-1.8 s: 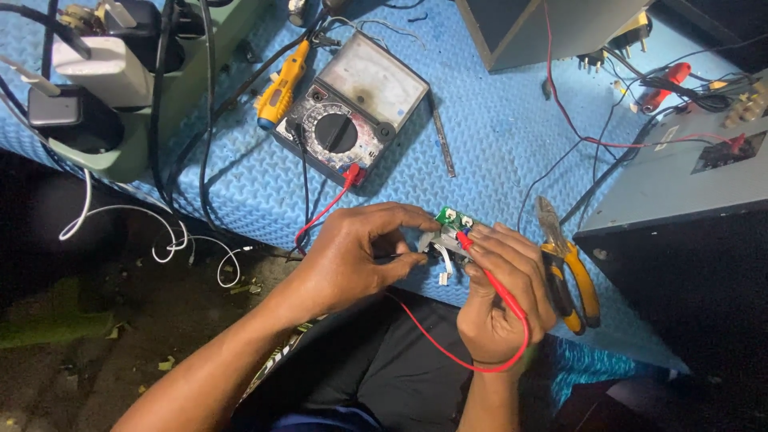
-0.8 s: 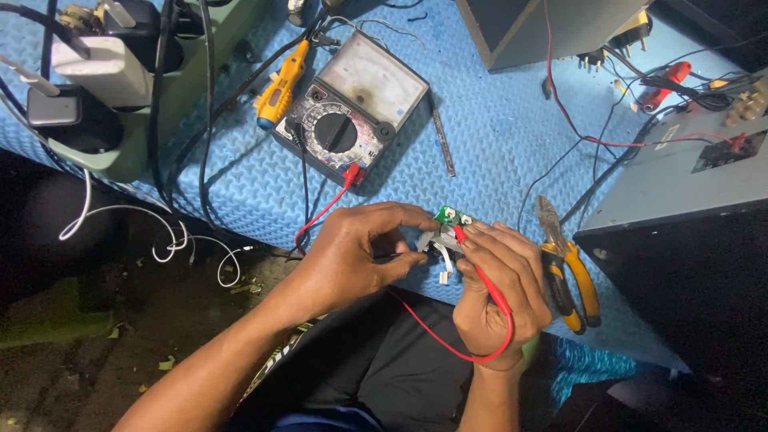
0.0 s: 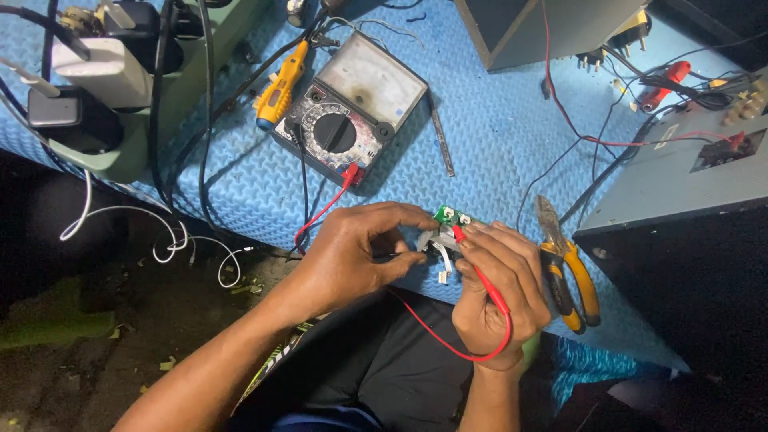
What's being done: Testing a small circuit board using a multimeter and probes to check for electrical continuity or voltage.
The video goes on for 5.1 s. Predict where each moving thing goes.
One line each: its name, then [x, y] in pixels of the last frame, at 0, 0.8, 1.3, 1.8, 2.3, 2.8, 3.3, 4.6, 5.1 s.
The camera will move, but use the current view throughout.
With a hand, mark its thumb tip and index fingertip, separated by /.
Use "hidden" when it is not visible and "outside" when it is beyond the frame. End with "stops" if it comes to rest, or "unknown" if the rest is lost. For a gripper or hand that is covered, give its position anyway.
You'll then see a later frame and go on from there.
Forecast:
red multimeter probe: [481, 272] [481, 272] [483, 275] [516, 272] [514, 265] [507, 264] [505, 255] [502, 256] [529, 256]
right hand: [466, 257]/[461, 246] [466, 258]/[461, 245] [467, 257]/[463, 247] [504, 274]/[499, 252] [505, 261]/[495, 248] [495, 254]/[486, 246] [487, 240]/[477, 238] [484, 240]/[476, 236] [512, 247]/[503, 239]

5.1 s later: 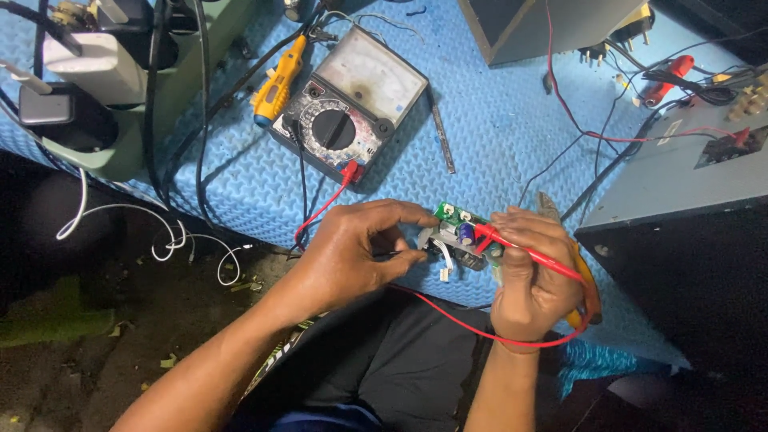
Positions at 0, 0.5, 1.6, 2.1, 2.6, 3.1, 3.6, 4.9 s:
red multimeter probe: [532, 253] [529, 254] [548, 247] [549, 247] [547, 246] [545, 245] [545, 245] [552, 250]
right hand: [515, 245]/[505, 236] [515, 246]/[503, 239] [540, 240]/[526, 233] [545, 241]/[528, 233] [540, 241]/[522, 231] [538, 240]/[520, 231] [536, 239]/[520, 234] [547, 244]/[528, 238]

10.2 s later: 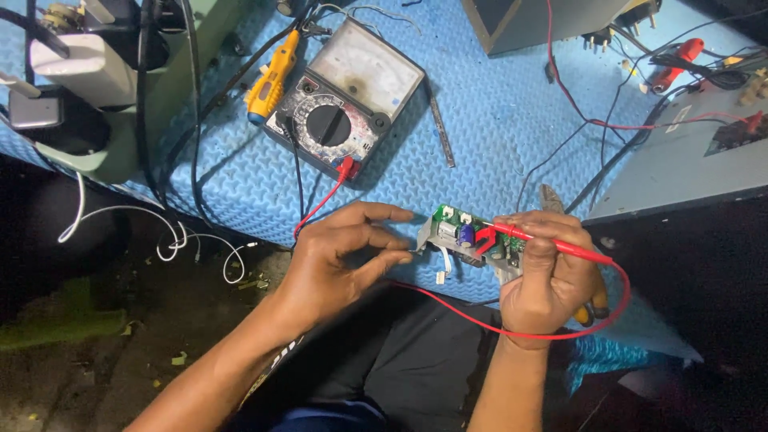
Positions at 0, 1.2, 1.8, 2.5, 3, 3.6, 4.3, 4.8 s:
small green circuit board: [472, 242] [477, 231] [477, 231] [454, 227] [447, 223] [444, 222] stops
red multimeter probe: [552, 244] [499, 381] [432, 390] [506, 281] [495, 271] [490, 264] [486, 260] [483, 257]
black multimeter lead: [410, 252] [377, 291] [388, 324] [483, 261] [473, 251] [469, 230] [467, 231] [463, 235]
left hand: [409, 258]/[408, 248] [383, 269]/[386, 260] [419, 295]/[421, 291] [418, 240]/[413, 239] [415, 231]/[413, 232] [417, 230]/[411, 231] [422, 228]/[419, 228] [424, 228]/[419, 223]
right hand: [543, 235]/[532, 232] [481, 342]/[457, 318] [430, 328]/[403, 327] [494, 228]/[472, 221] [478, 216]/[460, 213] [468, 212]/[457, 204] [454, 209]/[457, 201] [450, 211]/[451, 206]

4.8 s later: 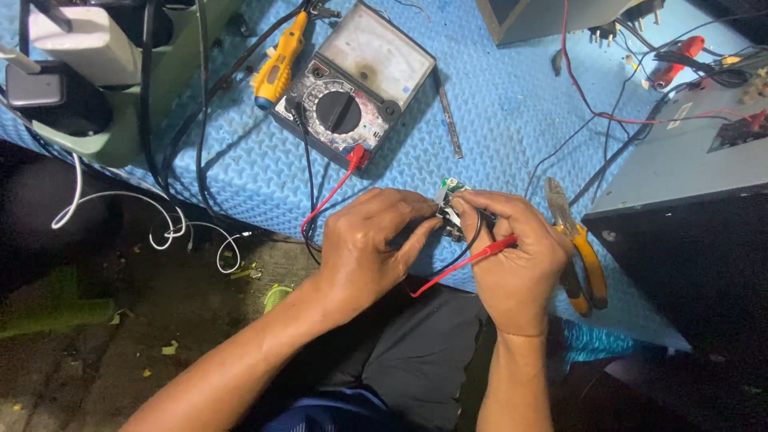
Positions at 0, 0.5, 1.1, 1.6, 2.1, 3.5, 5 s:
small green circuit board: [451, 209] [453, 209] [463, 201] [486, 222] [468, 225] [463, 220] [462, 220]
red multimeter probe: [496, 247] [494, 250] [503, 258] [539, 308] [499, 317] [555, 285] [540, 271]
black multimeter lead: [476, 226] [476, 229] [478, 232] [470, 234] [457, 231] [441, 227] [441, 230]
left hand: [437, 218]/[433, 213] [443, 221]/[435, 206] [458, 213]/[442, 212] [447, 211]/[439, 212] [436, 195]/[439, 200] [429, 187]/[421, 191] [430, 189]/[424, 193]
right hand: [463, 202]/[465, 197] [460, 206]/[463, 201] [478, 212]/[472, 208] [514, 259]/[541, 232] [471, 265]/[500, 256] [545, 278]/[524, 265] [507, 256]/[503, 259]

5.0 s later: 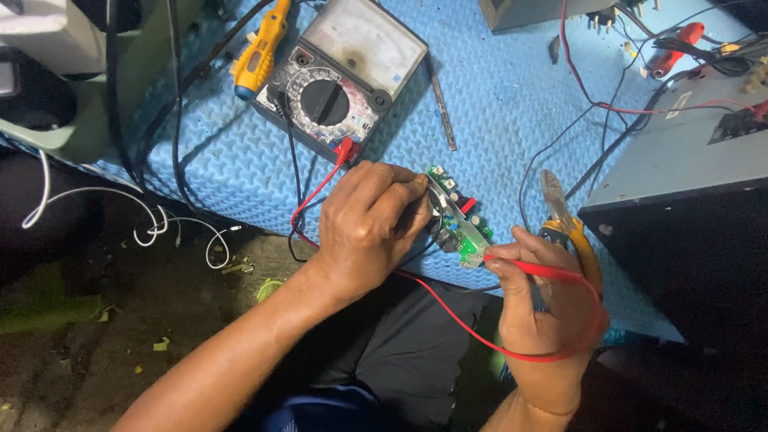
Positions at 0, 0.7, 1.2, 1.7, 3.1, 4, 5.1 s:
red multimeter probe: [538, 269] [535, 271] [535, 271] [535, 272] [532, 272] [543, 252] [544, 254]
black multimeter lead: [436, 228] [436, 229] [437, 229] [436, 228] [432, 215] [416, 245] [422, 233]
right hand: [504, 254]/[500, 256] [504, 258]/[513, 238] [504, 257]/[517, 238] [504, 257]/[518, 236] [485, 253]/[498, 255] [492, 230]/[486, 214] [489, 233]/[480, 215]

